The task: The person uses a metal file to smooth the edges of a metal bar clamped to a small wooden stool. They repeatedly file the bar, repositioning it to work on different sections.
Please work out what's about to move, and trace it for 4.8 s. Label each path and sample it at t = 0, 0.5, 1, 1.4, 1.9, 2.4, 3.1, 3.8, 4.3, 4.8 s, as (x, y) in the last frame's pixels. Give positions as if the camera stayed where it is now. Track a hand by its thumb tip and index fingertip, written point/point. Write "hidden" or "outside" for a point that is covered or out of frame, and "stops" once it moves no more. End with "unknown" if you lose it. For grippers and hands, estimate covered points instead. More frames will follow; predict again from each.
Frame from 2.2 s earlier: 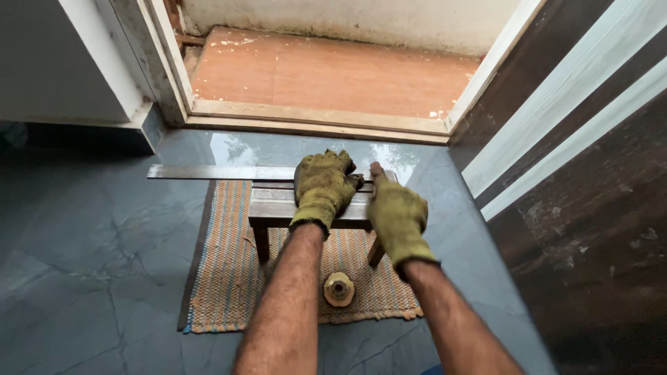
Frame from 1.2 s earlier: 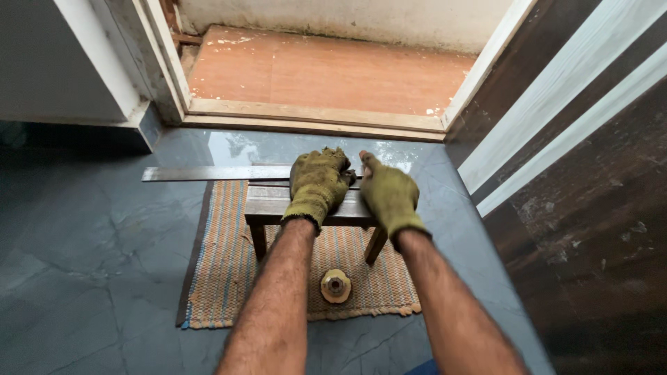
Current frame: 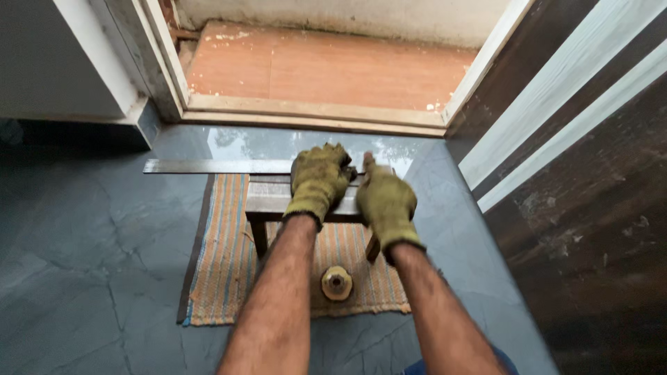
small brown file: (368, 161) (412, 169) (385, 175) (407, 184) (390, 177) (381, 180) (376, 173) (373, 174) (373, 171) (381, 170)
left hand: (356, 170)/(347, 165) (354, 171)/(345, 163) (351, 178)/(343, 169) (350, 178)/(338, 167) (353, 179)/(335, 168) (353, 177)/(333, 164) (349, 177)/(330, 168) (349, 175)/(331, 163) (351, 174)/(334, 161) (350, 176)/(334, 167)
right hand: (381, 176)/(375, 158) (411, 184)/(419, 166) (392, 191)/(395, 176) (400, 192)/(411, 174) (392, 189)/(401, 168) (392, 192)/(388, 168) (381, 179)/(379, 166) (381, 186)/(373, 173) (385, 190)/(375, 172) (385, 181)/(380, 170)

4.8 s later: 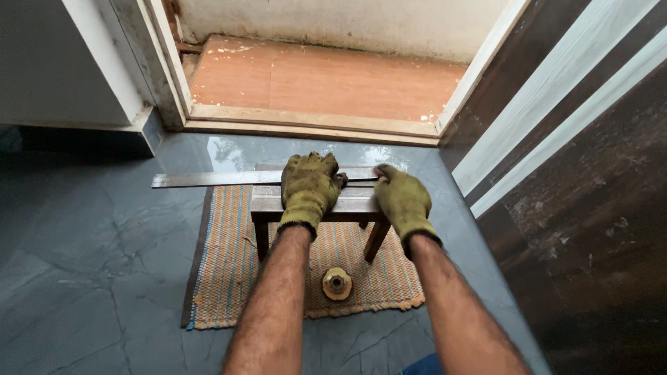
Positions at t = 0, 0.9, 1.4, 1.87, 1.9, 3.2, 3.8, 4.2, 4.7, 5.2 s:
small brown file: (377, 172) (371, 172) (380, 175) (380, 178) (379, 178) (369, 162) (374, 174) (372, 173) (368, 162) (370, 170)
right hand: (382, 182)/(376, 172) (373, 185)/(370, 176) (386, 188)/(383, 174) (381, 185)/(382, 170) (379, 185)/(379, 169) (368, 178)/(370, 166) (371, 195)/(375, 164) (369, 194)/(370, 167) (366, 179)/(368, 168) (369, 194)/(374, 168)

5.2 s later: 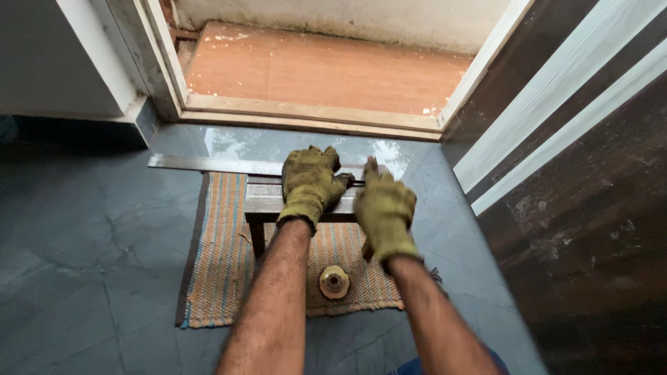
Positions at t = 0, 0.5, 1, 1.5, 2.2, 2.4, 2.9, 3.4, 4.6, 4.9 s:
flat silver metal bar: (261, 168) (260, 166) (261, 169) (261, 166) (258, 166) (261, 167) (261, 168) (263, 171) (278, 169) (317, 179)
small brown file: (371, 167) (366, 169) (370, 161) (375, 169) (370, 173) (378, 155) (360, 166) (358, 179) (374, 162) (347, 173)
left hand: (351, 180)/(334, 167) (353, 179)/(335, 168) (350, 179)/(333, 165) (353, 180)/(333, 167) (352, 177)/(332, 163) (350, 176)/(332, 162) (351, 177)/(332, 167) (351, 175)/(331, 166) (216, 151)/(188, 158) (244, 157)/(218, 162)
right hand: (370, 191)/(376, 164) (359, 189)/(372, 153) (364, 182)/(368, 172) (369, 189)/(375, 158) (354, 196)/(373, 157) (371, 156)/(380, 140) (375, 178)/(374, 170) (378, 191)/(366, 170) (384, 174)/(376, 164) (363, 181)/(370, 179)

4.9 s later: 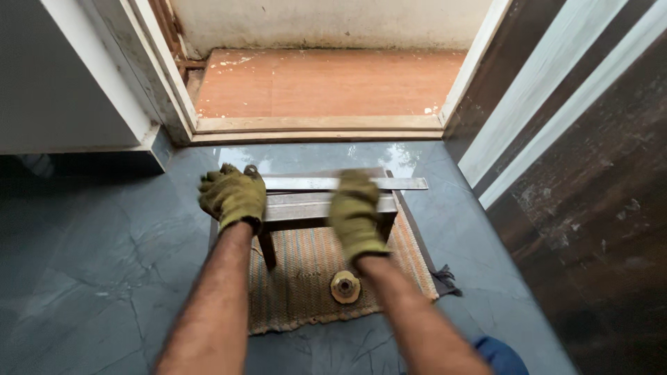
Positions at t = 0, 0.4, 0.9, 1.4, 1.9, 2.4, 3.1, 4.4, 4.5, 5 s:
small brown file: (347, 175) (391, 177) (420, 171) (415, 169) (412, 171) (409, 167) (407, 165) (412, 165) (406, 166) (402, 166)
left hand: (249, 168)/(226, 175) (298, 186)/(280, 170) (303, 182)/(282, 166) (299, 176)/(260, 161) (294, 174)/(262, 168) (317, 210)/(285, 167) (292, 227)/(268, 162) (271, 210)/(266, 162) stops
right hand: (363, 182)/(370, 179) (396, 186)/(395, 174) (427, 187)/(418, 172) (426, 193)/(415, 167) (420, 194)/(414, 167) (412, 190)/(411, 158) (415, 193)/(407, 157) (417, 193)/(411, 165) (414, 194)/(406, 164) (404, 192)/(406, 154)

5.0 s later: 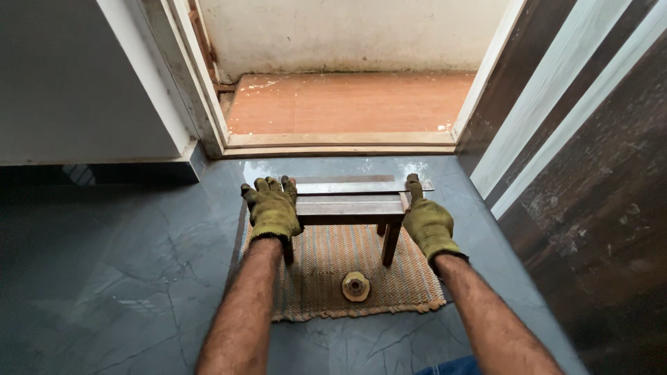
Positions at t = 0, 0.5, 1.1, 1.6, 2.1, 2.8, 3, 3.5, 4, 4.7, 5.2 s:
small brown file: (413, 182) (413, 179) (415, 185) (413, 192) (403, 185) (409, 180) (411, 180) (410, 179) (424, 182) (427, 182) (418, 179)
left hand: (293, 222)/(289, 178) (296, 231)/(290, 181) (291, 224)/(288, 176) (286, 216)/(283, 179) (289, 218)/(285, 178) (295, 218)/(291, 179) (295, 224)/(293, 178) (295, 223)/(295, 178) (288, 214)/(297, 177) (295, 237)/(297, 175) (281, 220)/(297, 175)
right hand: (415, 206)/(417, 171) (417, 212)/(421, 183) (414, 216)/(427, 178) (410, 219)/(423, 200) (406, 197)/(411, 190) (417, 199)/(410, 183) (419, 197)/(410, 180) (417, 195)/(409, 181) (431, 200)/(428, 182) (430, 204)/(431, 176) (429, 202)/(426, 175)

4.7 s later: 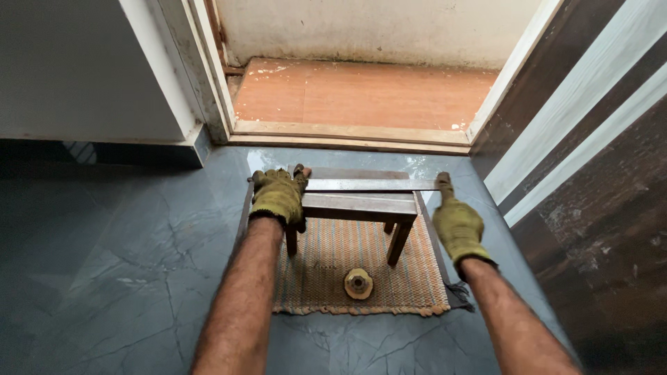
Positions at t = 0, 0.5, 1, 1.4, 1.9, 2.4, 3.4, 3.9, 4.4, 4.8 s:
small brown file: (443, 181) (433, 178) (437, 176) (431, 180) (427, 177) (420, 175) (440, 176) (443, 170) (446, 175) (450, 168)
left hand: (303, 230)/(308, 166) (289, 212)/(308, 166) (294, 213)/(308, 166) (290, 212)/(309, 169) (300, 213)/(309, 163) (295, 211)/(306, 163) (291, 211)/(306, 168) (299, 216)/(310, 166) (313, 224)/(308, 164) (334, 208)/(319, 170)
right hand: (444, 205)/(448, 175) (443, 202)/(442, 173) (442, 202)/(438, 175) (437, 200)/(437, 168) (436, 201)/(433, 174) (437, 199)/(438, 180) (467, 202)/(445, 170) (457, 197)/(447, 162) (451, 206)/(450, 168) (462, 195)/(456, 161)

